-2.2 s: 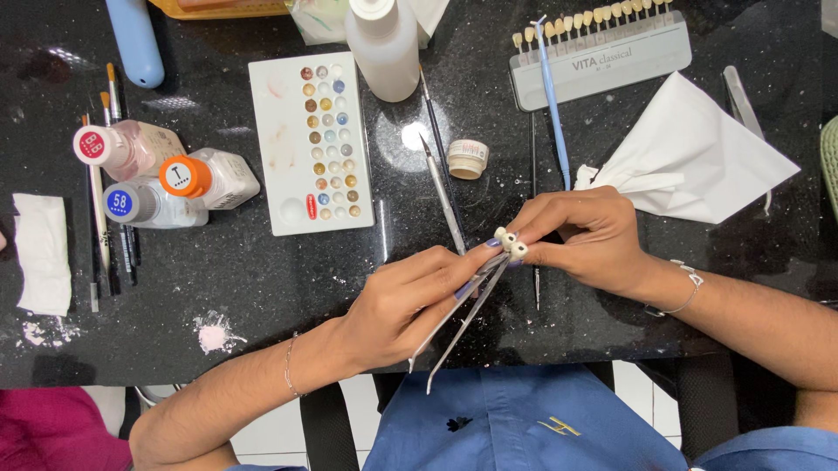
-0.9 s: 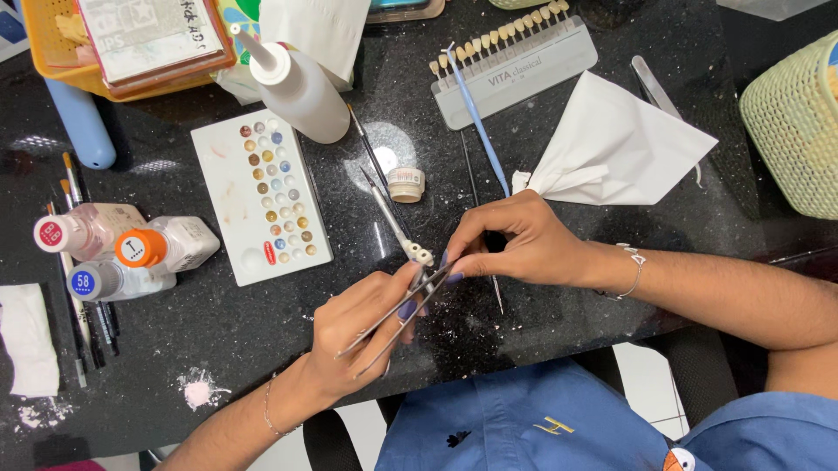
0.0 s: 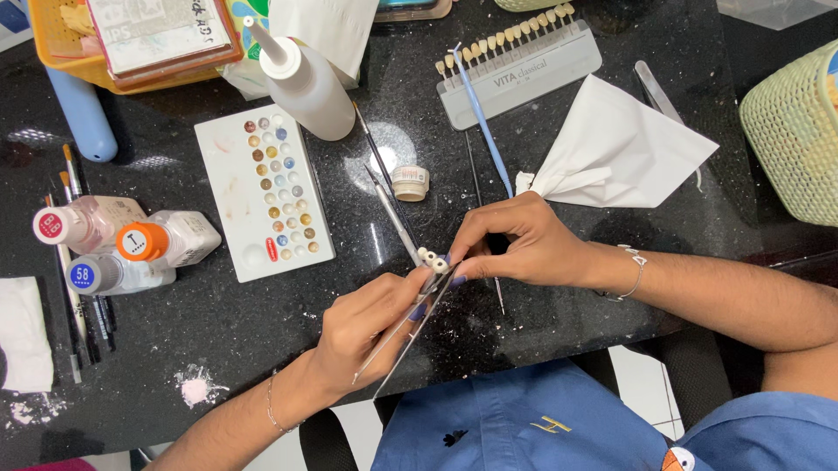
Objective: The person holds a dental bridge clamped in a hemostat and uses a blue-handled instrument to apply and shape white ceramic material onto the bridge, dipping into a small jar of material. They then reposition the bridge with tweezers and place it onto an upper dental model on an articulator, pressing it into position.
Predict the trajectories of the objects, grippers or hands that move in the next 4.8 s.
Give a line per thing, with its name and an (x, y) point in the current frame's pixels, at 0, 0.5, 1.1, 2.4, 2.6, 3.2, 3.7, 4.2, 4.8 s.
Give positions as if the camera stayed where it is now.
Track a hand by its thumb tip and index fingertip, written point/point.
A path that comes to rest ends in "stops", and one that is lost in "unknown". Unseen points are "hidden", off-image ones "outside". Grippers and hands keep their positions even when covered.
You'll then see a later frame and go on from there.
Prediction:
steel hemostat clamp: (422, 296) (417, 296) (411, 291) (410, 283) (405, 280) (412, 282) (407, 279) (413, 289) (421, 302)
white three-tooth dental bridge: (433, 260) (430, 263) (417, 253) (425, 230) (416, 232) (424, 235) (420, 227) (431, 236) (441, 251)
long angled steel tweezers: (409, 327) (402, 325) (399, 312) (400, 275) (405, 278) (407, 282) (405, 283) (415, 305) (436, 325)
left hand: (417, 308)/(425, 265) (418, 306)/(422, 264) (408, 298)/(419, 260) (410, 293)/(421, 251) (403, 294)/(413, 248) (410, 297)/(423, 250) (407, 294)/(419, 244) (409, 301)/(430, 255) (413, 314)/(440, 271)

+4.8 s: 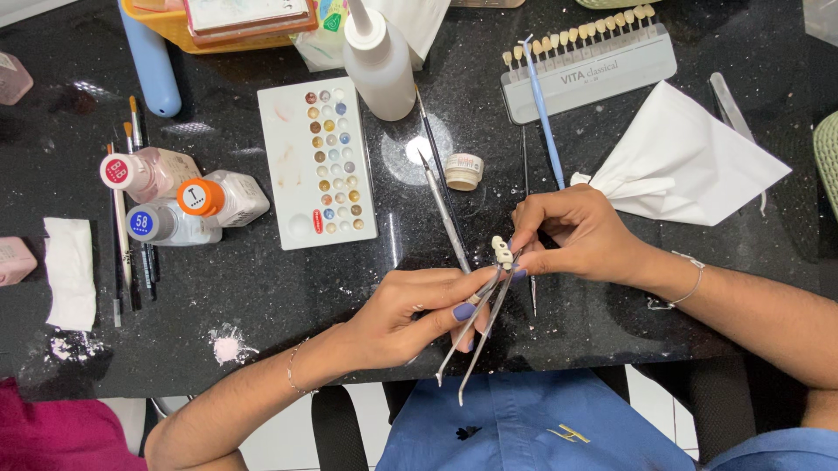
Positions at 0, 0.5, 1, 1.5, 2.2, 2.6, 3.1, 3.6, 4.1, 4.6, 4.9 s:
steel hemostat clamp: (474, 300) (479, 310) (480, 306) (472, 309) (468, 296) (413, 248) (418, 248) (430, 268) (474, 304) (480, 273) (459, 273)
white three-tooth dental bridge: (501, 251) (507, 264) (509, 258) (497, 267) (489, 252) (394, 183) (402, 191) (418, 228) (465, 284) (462, 227) (425, 225)
long angled steel tweezers: (481, 324) (490, 339) (490, 337) (482, 328) (469, 310) (549, 185) (498, 139) (501, 148) (509, 161) stops
left hand: (464, 311)/(499, 271) (469, 323)/(505, 278) (469, 321)/(505, 273) (465, 320)/(495, 279) (462, 308)/(491, 268) (421, 263)/(425, 198) (428, 264)/(427, 202) (440, 281)/(446, 257) (486, 316)/(484, 298) (429, 354)/(431, 243) (352, 249)/(368, 226)
right hand: (520, 271)/(522, 254) (521, 277)/(521, 260) (520, 273)/(521, 258) (522, 277)/(524, 261) (518, 277)/(522, 264) (566, 247)/(577, 241) (531, 208)/(549, 213) (522, 235)/(554, 237) (501, 348)/(497, 324) (515, 332)/(531, 325) (507, 330)/(523, 324)

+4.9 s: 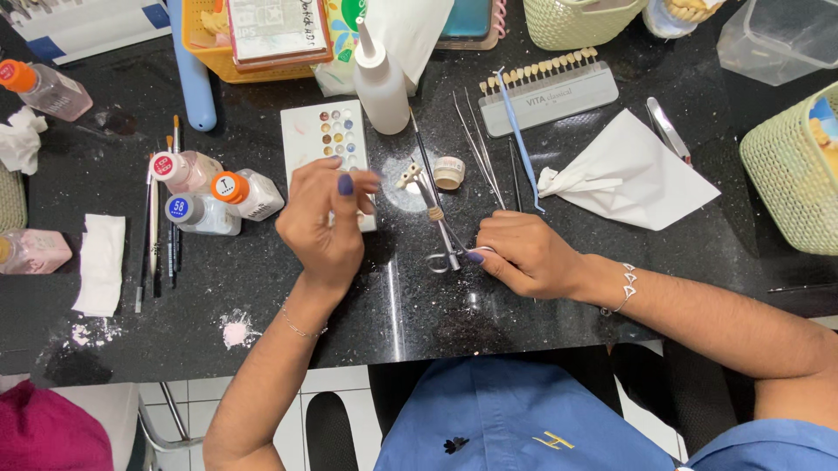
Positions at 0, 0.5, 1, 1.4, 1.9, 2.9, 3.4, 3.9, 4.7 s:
steel hemostat clamp: (436, 215) (421, 246) (428, 220) (440, 177) (442, 170) (438, 186) (429, 173) (428, 181) (420, 174)
white three-tooth dental bridge: (409, 174) (387, 229) (398, 190) (418, 124) (425, 114) (421, 136) (426, 118) (428, 126) (416, 121)
left hand: (350, 176)/(363, 158) (294, 135)/(303, 126) (341, 133)/(333, 105) (426, 184)/(437, 193) (442, 204)/(461, 192) (442, 205)/(457, 212) (432, 192)/(444, 193) (433, 196)/(444, 199) (426, 189)/(437, 189)
right hand: (475, 260)/(489, 258) (472, 272)/(484, 266) (476, 253)/(495, 256) (481, 221)/(503, 242) (483, 216)/(501, 242) (475, 245)/(493, 248) (480, 239)/(503, 256) (549, 163)/(540, 204) (499, 208)/(488, 171)

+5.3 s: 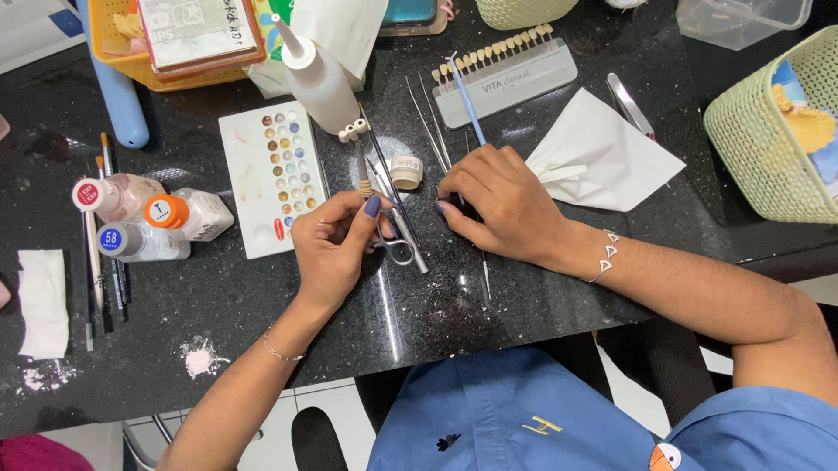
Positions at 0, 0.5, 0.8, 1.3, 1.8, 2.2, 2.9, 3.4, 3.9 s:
silver craft knife: (401, 221) (401, 221) (401, 221) (401, 221) (401, 221) (401, 221) (401, 221) (372, 256) (362, 255)
right hand: (444, 209)/(450, 194) (441, 218)/(428, 190) (441, 220)/(425, 189) (435, 222)/(420, 190) (432, 223)/(417, 191) (434, 224)/(418, 191) (427, 263)/(412, 239) (433, 248)/(416, 218) (429, 234)/(415, 200)

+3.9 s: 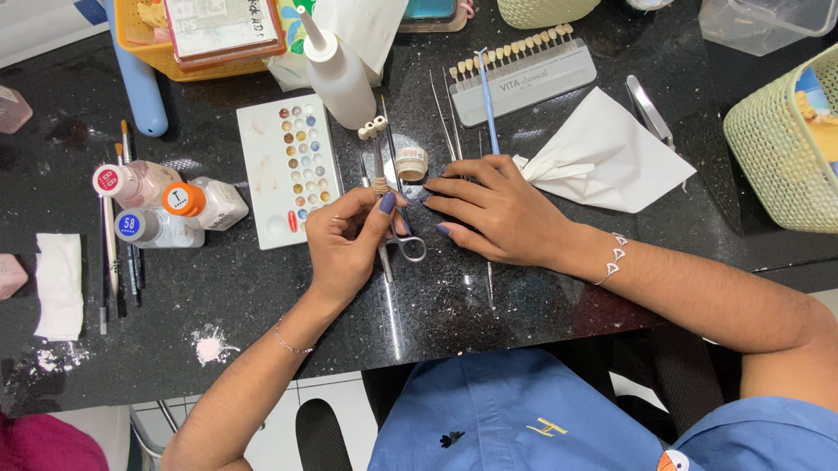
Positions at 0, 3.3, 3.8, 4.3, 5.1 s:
steel hemostat clamp: (381, 186) (394, 229) (388, 209) stops
white three-tooth dental bridge: (372, 127) (398, 177) (390, 155) stops
articulator with dental models: (649, 4) hidden outside outside outside
silver craft knife: (382, 251) (358, 259) stops
left hand: (388, 202)/(402, 201) (399, 244)/(411, 242) (393, 223)/(405, 223) stops

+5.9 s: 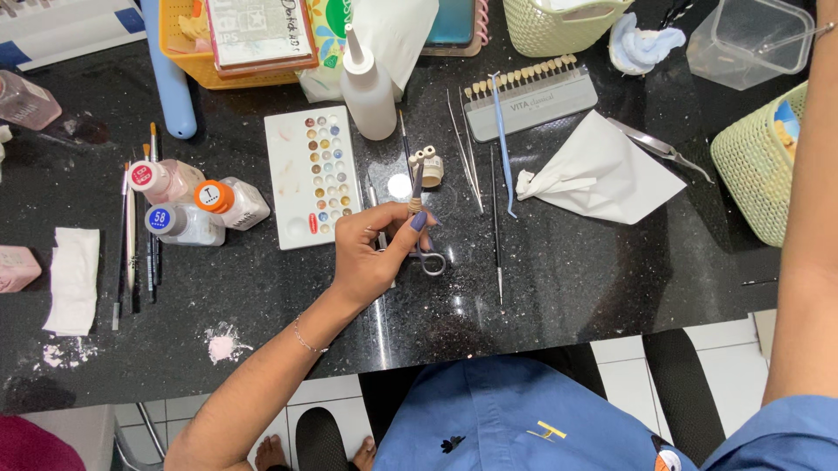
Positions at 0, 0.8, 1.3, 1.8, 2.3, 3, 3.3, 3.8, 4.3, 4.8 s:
steel hemostat clamp: (415, 207) (396, 194) (381, 186) (393, 190) (397, 188) (336, 165) (361, 191) (369, 199) (391, 224) (409, 243)
white three-tooth dental bridge: (420, 154) (392, 139) (374, 130) (392, 135) (399, 132) (336, 94) (394, 151) (396, 160) (387, 166) (383, 190)
articulator with dental models: (655, 31) (542, 156) (477, 227) (500, 215) (492, 215) (499, 215) stops
left hand: (420, 220)/(430, 222) (401, 211)/(413, 211) (386, 201)/(398, 205) (398, 204)/(408, 210) (401, 202)/(412, 207) (359, 178)/(353, 191) (365, 200)/(359, 186) (373, 207)/(371, 180) (400, 242)/(397, 205) (421, 257)/(410, 226)

